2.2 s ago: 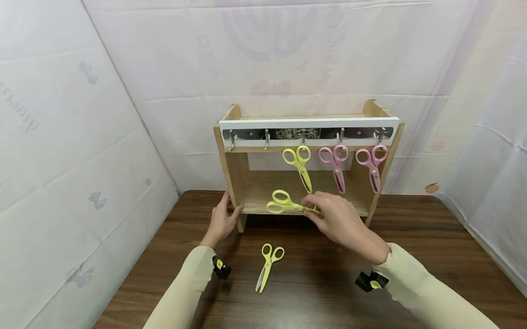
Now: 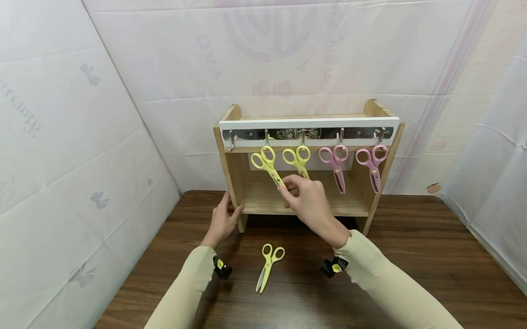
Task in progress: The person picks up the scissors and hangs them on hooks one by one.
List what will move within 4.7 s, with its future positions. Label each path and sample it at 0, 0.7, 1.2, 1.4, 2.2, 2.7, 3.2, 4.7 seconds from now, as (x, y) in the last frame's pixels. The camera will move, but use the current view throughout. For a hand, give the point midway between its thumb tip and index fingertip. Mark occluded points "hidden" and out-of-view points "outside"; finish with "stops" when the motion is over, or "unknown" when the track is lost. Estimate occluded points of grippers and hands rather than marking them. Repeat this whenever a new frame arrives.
right hand: (272, 187) (268, 189) (267, 189) (267, 189) (268, 194) (267, 218) (257, 255) (261, 286)

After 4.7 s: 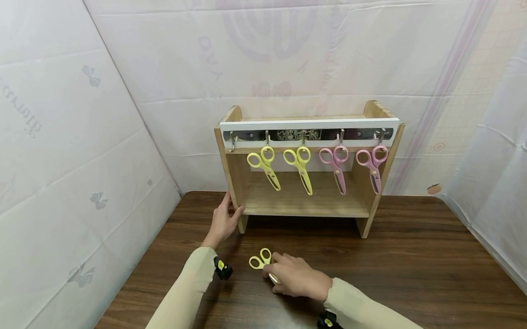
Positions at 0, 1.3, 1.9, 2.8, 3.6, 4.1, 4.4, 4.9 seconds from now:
yellow craft scissors: (267, 269) (271, 266) (271, 265) (264, 221) (244, 182) (236, 172) stops
right hand: (262, 287) (280, 273) (280, 273) (273, 229) (250, 195) (241, 188) stops

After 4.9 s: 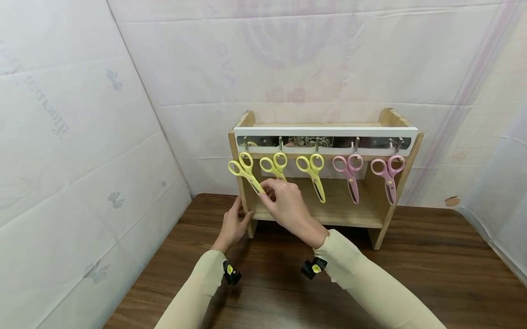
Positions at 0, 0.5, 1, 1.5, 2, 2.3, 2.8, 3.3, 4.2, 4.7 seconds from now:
left hand: (244, 202) (244, 201) (244, 202) (244, 202) (244, 202) (244, 201) (244, 202) (241, 213) (248, 223) (246, 233)
right hand: (251, 191) (251, 191) (251, 193) (250, 194) (250, 195) (250, 195) (250, 195) (258, 206) (303, 228) (347, 241)

